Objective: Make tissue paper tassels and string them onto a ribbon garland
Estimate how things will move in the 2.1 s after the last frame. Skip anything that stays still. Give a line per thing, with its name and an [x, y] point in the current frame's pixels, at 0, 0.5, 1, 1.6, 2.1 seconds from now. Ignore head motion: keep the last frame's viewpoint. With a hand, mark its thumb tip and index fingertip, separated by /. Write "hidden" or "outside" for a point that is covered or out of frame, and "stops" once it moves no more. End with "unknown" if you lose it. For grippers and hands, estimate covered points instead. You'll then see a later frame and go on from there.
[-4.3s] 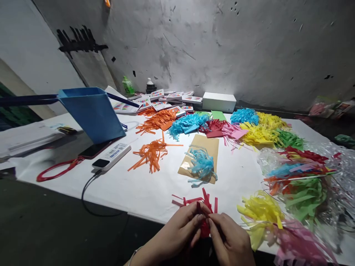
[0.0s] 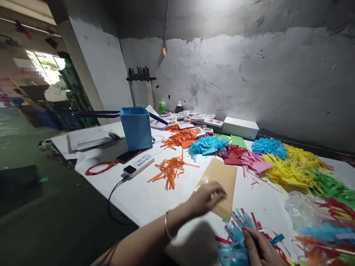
multicolored tassel garland on white ribbon: [322, 240] hidden hidden outside outside
light blue tissue tassel: [240, 240] hidden hidden [257, 243] hidden
orange tissue tassel: [171, 169] [179, 172] [210, 262] outside [245, 252]
left hand: [223, 190]/[224, 193] [191, 162]/[190, 164] [228, 255]/[223, 248] [226, 249]/[237, 245] [189, 169]/[188, 170]

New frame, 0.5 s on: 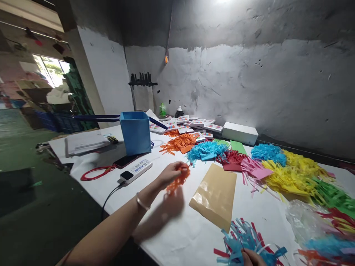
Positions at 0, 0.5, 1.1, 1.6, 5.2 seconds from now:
multicolored tassel garland on white ribbon: hidden hidden outside outside [215, 204]
orange tissue tassel: [177, 179] outside outside outside [188, 190]
left hand: [190, 168]/[189, 170] outside/[222, 264] [225, 265]/[237, 261] [188, 176]/[187, 177] [196, 164]/[193, 165]

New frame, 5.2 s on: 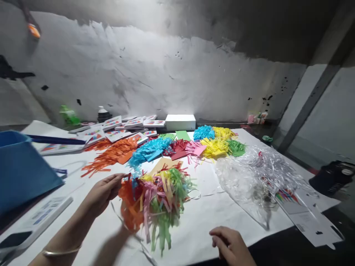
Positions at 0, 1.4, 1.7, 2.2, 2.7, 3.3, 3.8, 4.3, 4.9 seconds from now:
multicolored tassel garland on white ribbon: [158, 199] hidden [122, 224] [117, 220] [124, 230] [131, 225] [148, 241] outside outside
right hand: [212, 236]/[208, 238] [235, 173]/[236, 171] [169, 215]/[168, 214] [210, 179]/[211, 180] [192, 193]/[189, 193] [171, 193]/[173, 203] [201, 201]/[200, 208] [216, 228]/[216, 237] outside

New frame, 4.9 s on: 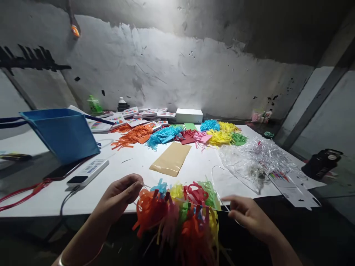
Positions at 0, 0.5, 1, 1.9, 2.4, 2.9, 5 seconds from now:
multicolored tassel garland on white ribbon: [180, 218] [190, 221] [189, 196] [186, 183] [195, 185] [196, 191] [178, 207]
left hand: [141, 183]/[140, 187] [151, 185]/[148, 191] [166, 155]/[164, 160] [193, 226]/[199, 220] [202, 202]/[199, 201] [195, 202]/[193, 201] [187, 189]/[189, 198]
right hand: [234, 211]/[223, 206] [244, 203]/[239, 212] [229, 171]/[229, 179] [194, 200]/[192, 215] [208, 210]/[204, 223] [214, 202]/[211, 214] unknown

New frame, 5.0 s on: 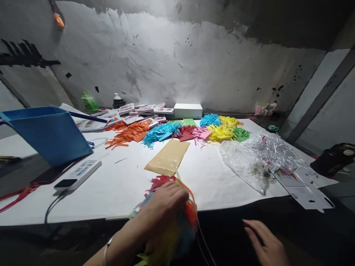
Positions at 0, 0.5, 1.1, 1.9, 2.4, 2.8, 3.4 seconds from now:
multicolored tassel garland on white ribbon: [169, 218] [181, 208] [186, 210] [185, 210] [187, 209] [188, 209] [188, 222]
left hand: [181, 195]/[183, 205] [190, 230]/[196, 200] [188, 224]/[191, 224] [200, 246]/[201, 236] [190, 217]/[190, 219] [195, 221]/[197, 222] [188, 242]/[193, 197]

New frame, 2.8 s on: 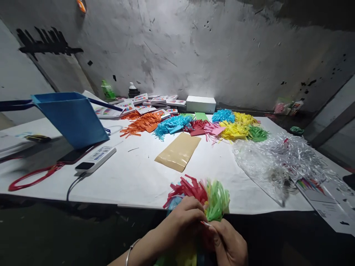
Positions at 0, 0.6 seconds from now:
multicolored tassel garland on white ribbon: [199, 211] [199, 225]
left hand: [207, 226]/[208, 227] [197, 245]/[205, 198]
right hand: [211, 232]/[205, 231] [198, 249]/[196, 225]

